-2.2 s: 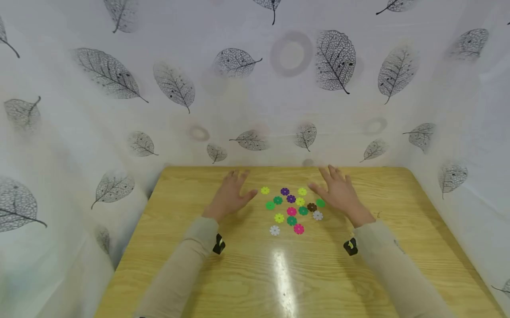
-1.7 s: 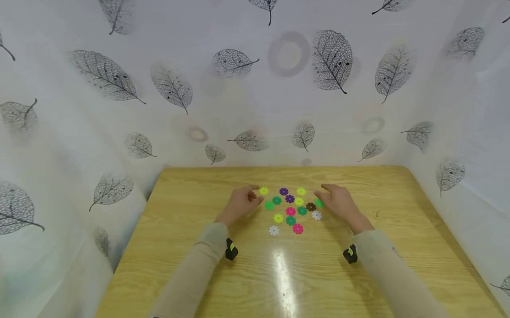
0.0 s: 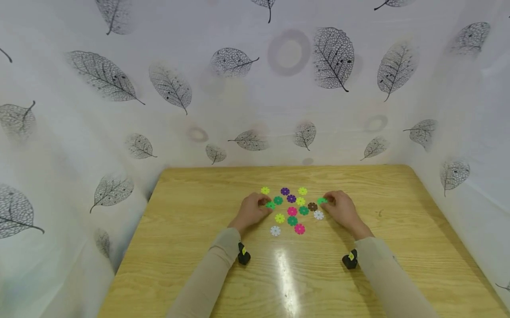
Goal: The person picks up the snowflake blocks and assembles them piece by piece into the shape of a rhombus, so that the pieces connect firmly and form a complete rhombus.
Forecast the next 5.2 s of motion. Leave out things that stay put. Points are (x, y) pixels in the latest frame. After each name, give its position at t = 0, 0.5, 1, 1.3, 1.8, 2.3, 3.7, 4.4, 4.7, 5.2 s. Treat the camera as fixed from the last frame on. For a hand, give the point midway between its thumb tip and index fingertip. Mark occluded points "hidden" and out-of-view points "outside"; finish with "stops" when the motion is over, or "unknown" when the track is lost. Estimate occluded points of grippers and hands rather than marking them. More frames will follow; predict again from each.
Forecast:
light green snowflake block: (271, 205) (272, 205) (267, 200) (269, 196) (272, 188) stops
light green snowflake block: (322, 201) (321, 199) (311, 198) (304, 196) (295, 189) (287, 185) (282, 185) stops
left hand: (272, 206) (273, 206) (268, 201) (269, 196) (271, 188) stops
right hand: (323, 201) (322, 200) (313, 199) (306, 197) (296, 190) (288, 185) (284, 184) stops

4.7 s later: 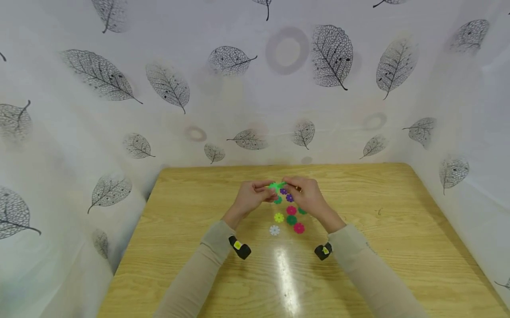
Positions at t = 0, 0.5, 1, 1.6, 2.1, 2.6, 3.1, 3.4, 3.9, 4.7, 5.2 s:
light green snowflake block: (274, 186) (274, 186) (273, 187) (275, 186) (274, 184) (273, 186) (273, 187) (269, 188) (267, 187) (264, 187) (261, 187)
light green snowflake block: (281, 185) (281, 186) (280, 186) (281, 184) (280, 184) (280, 186) (280, 186) (278, 186) (276, 185) (272, 184) (270, 184)
right hand: (283, 185) (282, 185) (281, 187) (282, 184) (282, 183) (281, 186) (280, 188) (282, 187) (282, 187) (290, 185) (303, 202)

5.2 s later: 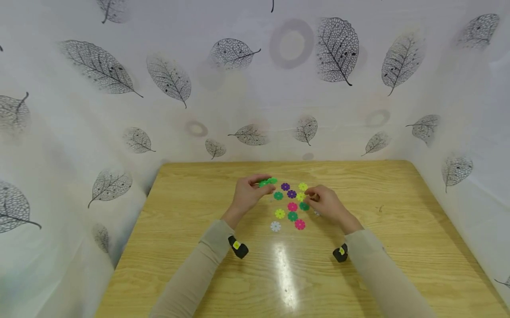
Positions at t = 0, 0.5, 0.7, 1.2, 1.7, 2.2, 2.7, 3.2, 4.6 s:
teal snowflake block: (304, 206) (304, 204) (304, 204) (304, 202) (304, 202) (304, 200) (295, 182) (288, 179) (287, 182)
right hand: (304, 198) (303, 202) (304, 202) (304, 205) (303, 204) (302, 203) (294, 182) (289, 176) (288, 178)

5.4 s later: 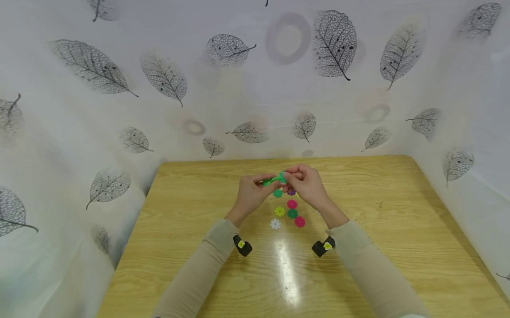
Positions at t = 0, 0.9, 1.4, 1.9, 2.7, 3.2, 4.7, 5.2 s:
light green snowflake block: (266, 183) (267, 187) (265, 185) (259, 183) stops
light green snowflake block: (275, 179) (274, 186) (273, 183) (266, 181) stops
teal snowflake block: (282, 178) (281, 184) (280, 181) (274, 179) (272, 180) (272, 181) (275, 182) (276, 183)
brown snowflake block: (312, 202) (312, 202) (312, 202) (312, 202) (312, 201) (312, 200) (300, 183) (290, 181)
right hand: (285, 174) (285, 181) (288, 179) (303, 188) (312, 199) (314, 201) (301, 181) (292, 180)

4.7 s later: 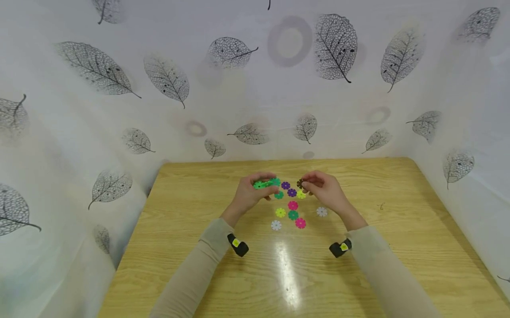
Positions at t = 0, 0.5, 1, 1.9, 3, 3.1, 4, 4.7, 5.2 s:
light green snowflake block: (259, 185) (260, 186) (262, 187) (264, 188) (269, 191) (268, 191) (263, 190) (260, 188) (259, 189)
brown snowflake block: (301, 184) (291, 182) (287, 183) (285, 183) (285, 185) (284, 185) (278, 183) (274, 179) (273, 178)
right hand: (302, 182) (293, 181) (289, 182) (287, 184) (288, 182) (288, 182) (291, 182) (292, 199) (292, 207)

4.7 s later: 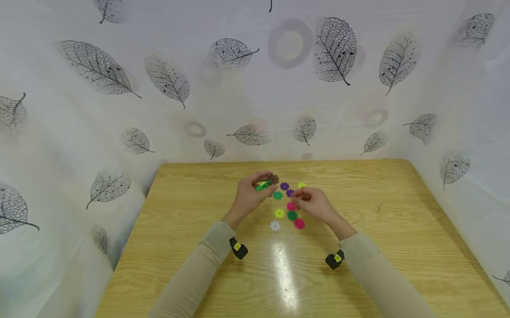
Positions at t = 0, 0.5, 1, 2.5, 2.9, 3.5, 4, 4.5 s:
pink snowflake block: (292, 207) (291, 206) (292, 204) (293, 188) (288, 185) (285, 184) stops
right hand: (291, 200) (291, 208) (290, 207) (294, 188) (289, 183) (285, 182) (282, 184) (281, 183)

